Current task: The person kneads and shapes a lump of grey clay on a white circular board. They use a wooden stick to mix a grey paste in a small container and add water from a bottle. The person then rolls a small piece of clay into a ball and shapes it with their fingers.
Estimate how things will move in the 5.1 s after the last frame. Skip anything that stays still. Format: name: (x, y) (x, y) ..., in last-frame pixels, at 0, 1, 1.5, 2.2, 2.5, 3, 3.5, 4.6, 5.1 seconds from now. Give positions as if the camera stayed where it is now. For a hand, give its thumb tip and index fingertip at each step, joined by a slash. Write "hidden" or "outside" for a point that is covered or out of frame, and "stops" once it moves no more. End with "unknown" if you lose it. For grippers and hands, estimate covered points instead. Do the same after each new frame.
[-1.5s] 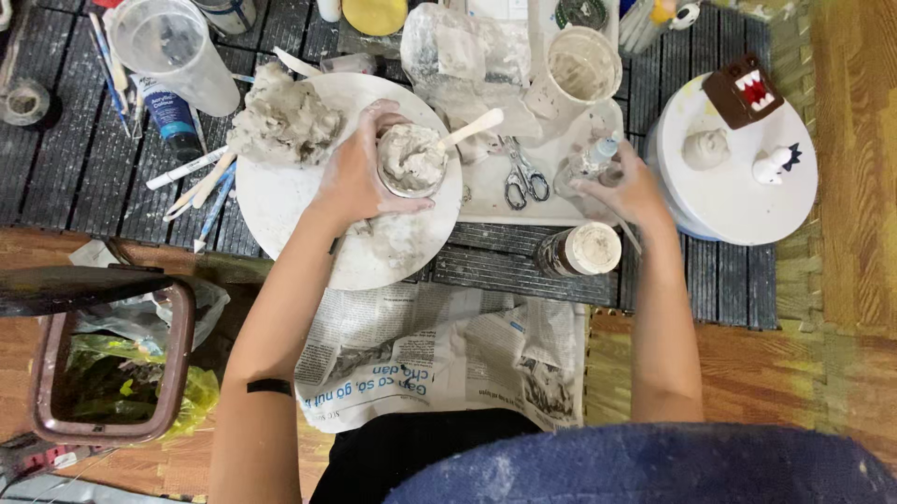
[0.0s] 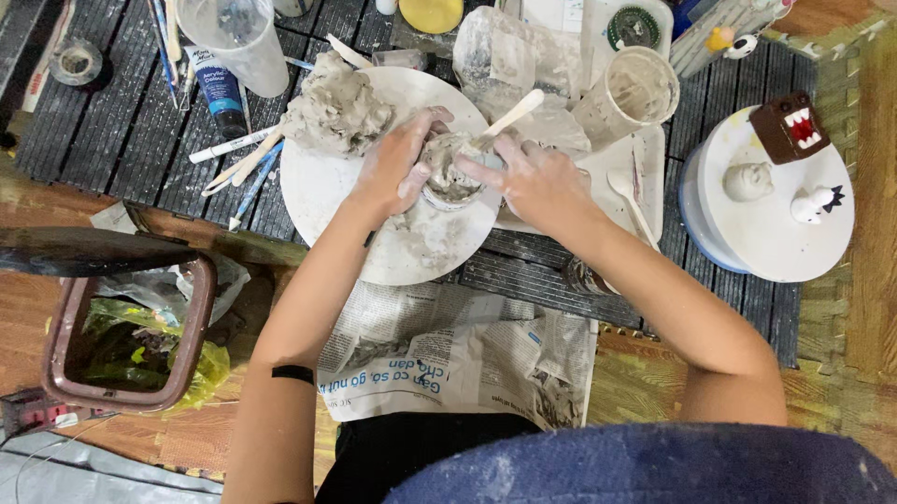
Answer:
clear spray bottle with blue top: hidden (520, 168) (498, 205) (488, 231) (490, 227) (486, 215) (485, 211) (483, 208) (562, 195)
left hand: (432, 162)/(447, 114) (470, 203)/(463, 132) (499, 274)/(469, 199) (514, 265)/(471, 203) (516, 262)/(473, 206) (514, 255)/(476, 206) (511, 251)/(481, 203) (508, 251)/(486, 209) (538, 257)/(509, 190)
right hand: (513, 179)/(455, 163) (497, 191)/(541, 121) (482, 206)/(507, 172) (488, 169)/(476, 204) (485, 163)/(478, 203) (478, 154)/(472, 192) (480, 148)/(470, 181) (476, 147)/(470, 185) (556, 210)/(571, 165)

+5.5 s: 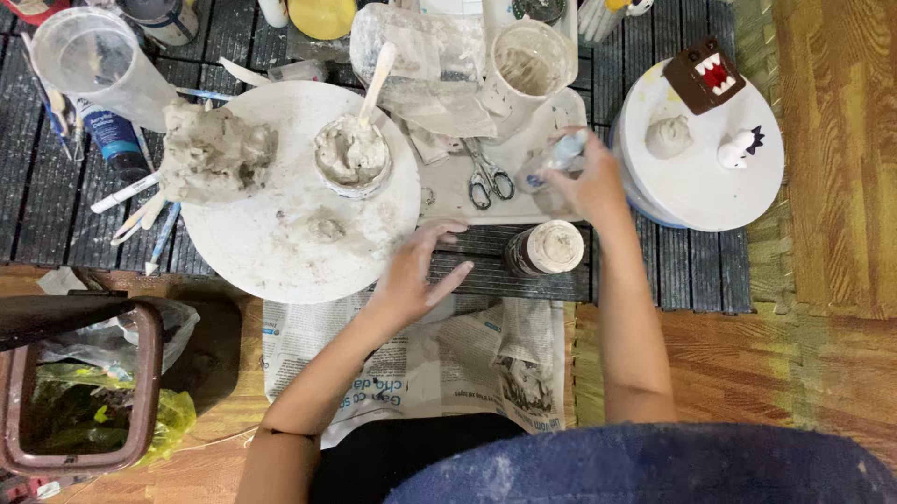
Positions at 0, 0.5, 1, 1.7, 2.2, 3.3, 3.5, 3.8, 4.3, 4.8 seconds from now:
small container of grey paste: (352, 154) (352, 154) (343, 162) (345, 166) (343, 161) (346, 176) stops
wooden mixing stick: (377, 83) (377, 83) (377, 83) (377, 83) (377, 83) (408, 163) (411, 180) (407, 168) (400, 161) (407, 168)
white plastic spoon: (564, 200) (572, 201) (678, 158) (470, 197) (473, 221) (441, 224) stops
left hand: (470, 267)/(459, 226) (352, 217)/(310, 179) (364, 211)/(285, 97) (347, 158)/(324, 109) (377, 200)/(305, 97) (363, 229)/(315, 118) stops
right hand: (542, 170)/(562, 131) (584, 221)/(591, 207) (646, 229)/(659, 213) (475, 235)/(470, 219) (467, 268)/(467, 251) (416, 145)/(409, 150) (432, 153)/(419, 163) (435, 150)/(423, 153) (406, 145)/(401, 151) (422, 137)/(412, 150)

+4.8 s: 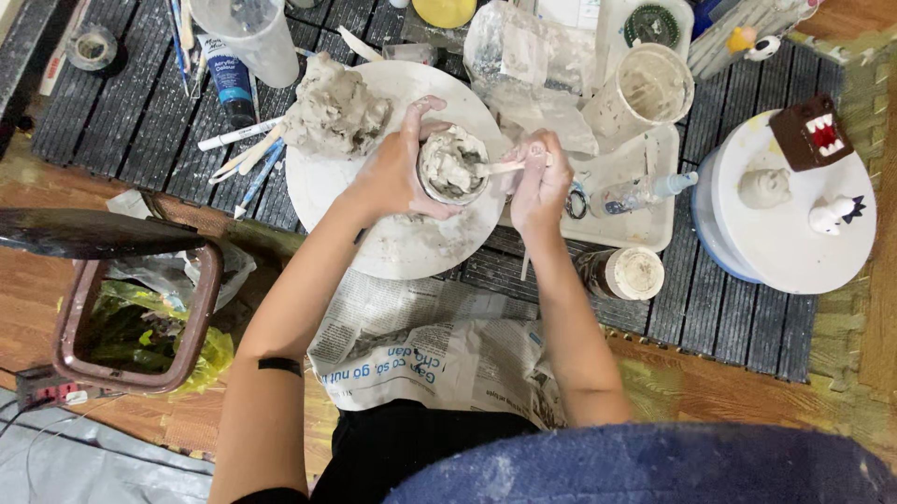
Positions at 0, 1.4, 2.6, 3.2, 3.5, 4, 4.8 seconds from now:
wooden mixing stick: (505, 167) (507, 163) (496, 193) (498, 193) (498, 190) (493, 186) (500, 179)
white plastic spoon: (531, 228) (536, 228) (546, 201) stops
small ball of grey clay: (417, 217) (417, 217) (417, 217) (417, 217) (417, 217) (405, 225) (372, 229)
left hand: (456, 214)/(438, 102) (462, 216)/(442, 95) (440, 247)/(444, 158) (419, 277)/(411, 171) (309, 213)/(374, 145) (410, 241)/(395, 204) (392, 216)/(380, 226)
right hand: (535, 140)/(519, 150) (545, 174)/(533, 171) (533, 224)/(526, 224) (535, 229)/(525, 225) (545, 224)/(531, 216) (538, 229)/(522, 220) (526, 174)/(510, 180)

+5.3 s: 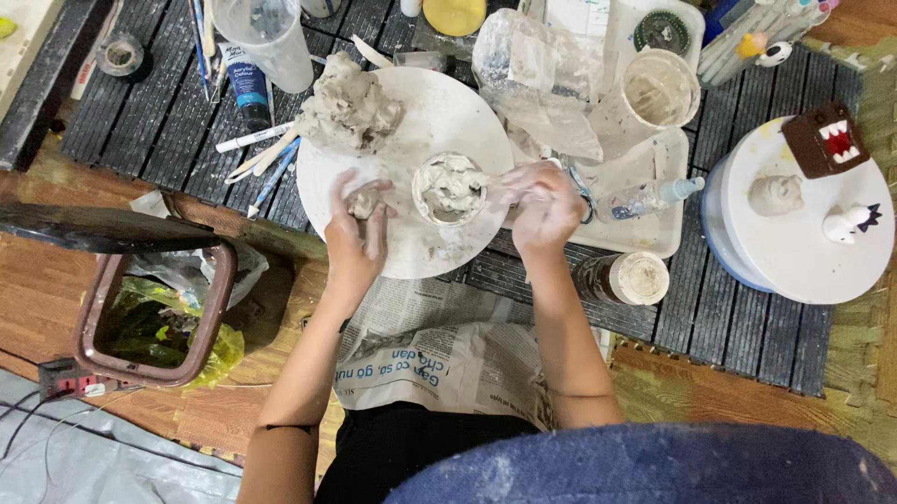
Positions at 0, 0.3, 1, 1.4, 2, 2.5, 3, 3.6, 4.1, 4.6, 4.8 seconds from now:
small container of grey paste: (451, 189) (453, 172) (427, 141) stops
wooden mixing stick: (498, 181) (491, 185) (461, 108) stops
white plastic spoon: (545, 208) (543, 208) (529, 217) stops
large lump of grey clay: (349, 106) (349, 106) (326, 124) (343, 116) (335, 123) (335, 123) (335, 123) (327, 165) (324, 117) (351, 116) (349, 116)
small ball of grey clay: (364, 202) (350, 216) (277, 170) (284, 132) (279, 173) (350, 215) (402, 247) (427, 240) (448, 234) (448, 228) (433, 217)
left hand: (379, 202)/(364, 181) (359, 212)/(366, 205) (296, 168)/(281, 141) (325, 131)/(292, 109) (288, 176)/(281, 147) (395, 258)/(360, 180) (348, 247)/(356, 221) (379, 203)/(328, 155) (311, 103)/(311, 81) (367, 111)/(352, 69) (318, 84)/(320, 48)
right hand: (541, 177)/(528, 177) (538, 184)/(514, 182) (332, 147)/(328, 104) (332, 153)/(333, 121) (365, 186)/(363, 148) (393, 222)/(379, 204) (432, 223)/(407, 233) (496, 224)/(472, 244) (439, 232)/(441, 217) (438, 217)/(435, 214) (452, 217)/(448, 246)

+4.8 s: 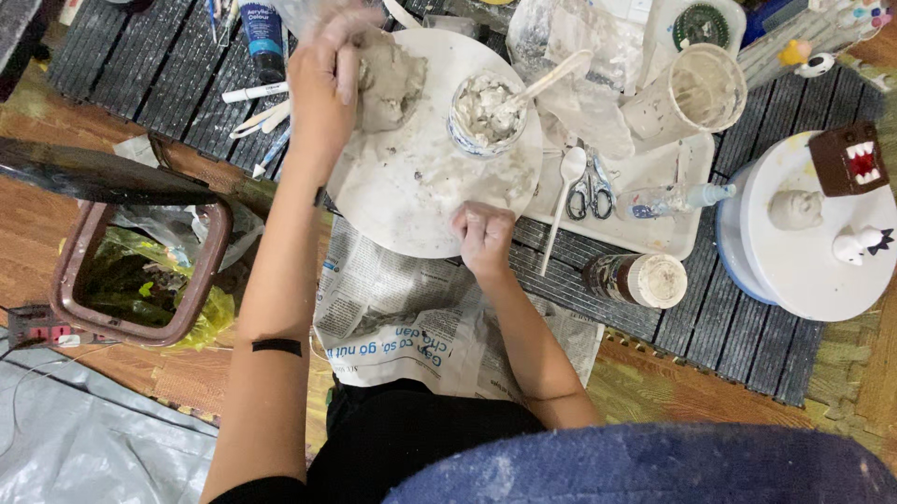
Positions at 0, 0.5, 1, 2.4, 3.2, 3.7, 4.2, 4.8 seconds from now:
large lump of grey clay: (378, 81) (385, 90) (379, 89) (372, 102) (357, 97) stops
small ball of grey clay: (454, 198) (417, 166) (429, 200) (434, 233) (492, 197) (488, 183) (480, 187) (478, 190)
left hand: (351, 42)/(357, 2) (383, 94)/(374, 52) (376, 95)/(366, 54) (373, 123)/(349, 91) (440, 176)/(436, 151) (463, 214)/(453, 182) (477, 207)/(465, 179) (466, 195)/(458, 186)
right hand: (473, 200)/(464, 229) (409, 174)/(415, 154) (412, 198)/(421, 191) (426, 243)/(426, 233) (492, 204)/(487, 178) (498, 195)/(490, 167) (495, 188)/(480, 170) (479, 188)/(476, 183)

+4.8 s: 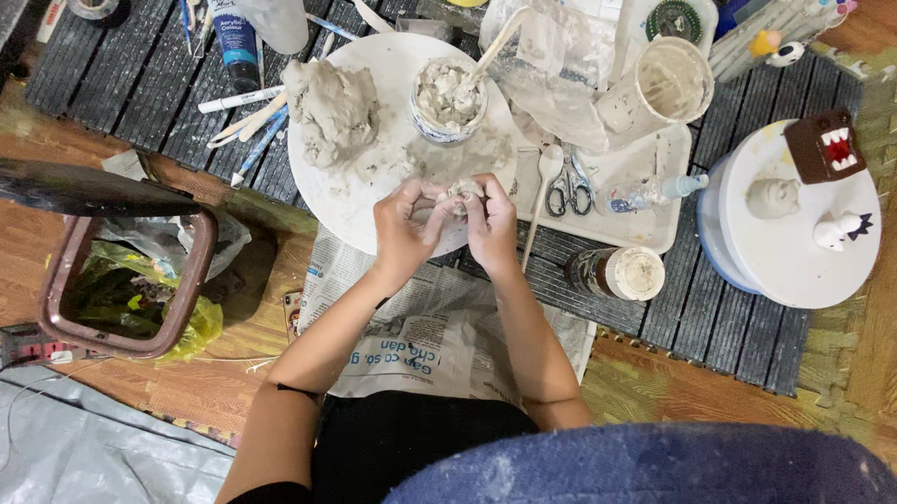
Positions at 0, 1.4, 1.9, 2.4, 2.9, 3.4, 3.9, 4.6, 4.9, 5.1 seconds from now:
small ball of grey clay: (464, 193) (462, 198) (482, 192) (438, 206) (408, 204) (433, 220) (458, 237) hidden hidden hidden
small scrap of grey clay: (421, 206) (380, 176) stops
left hand: (451, 199)/(443, 190) (445, 218)/(448, 195) (425, 203)/(435, 183) (417, 193)/(426, 154) (367, 171)/(399, 209) (369, 205)/(406, 156) (418, 196)/(437, 155) (418, 225)/(453, 164) (392, 181)/(477, 139) (408, 210)/(466, 143)
right hand: (465, 192)/(461, 186) (475, 191)/(464, 166) (518, 158)/(491, 187) (451, 189)/(441, 146) (506, 235)/(497, 179) (474, 215)/(465, 222) (473, 214)/(489, 163) (450, 271)/(443, 166) (452, 328)/(460, 208) (465, 222)/(479, 171)

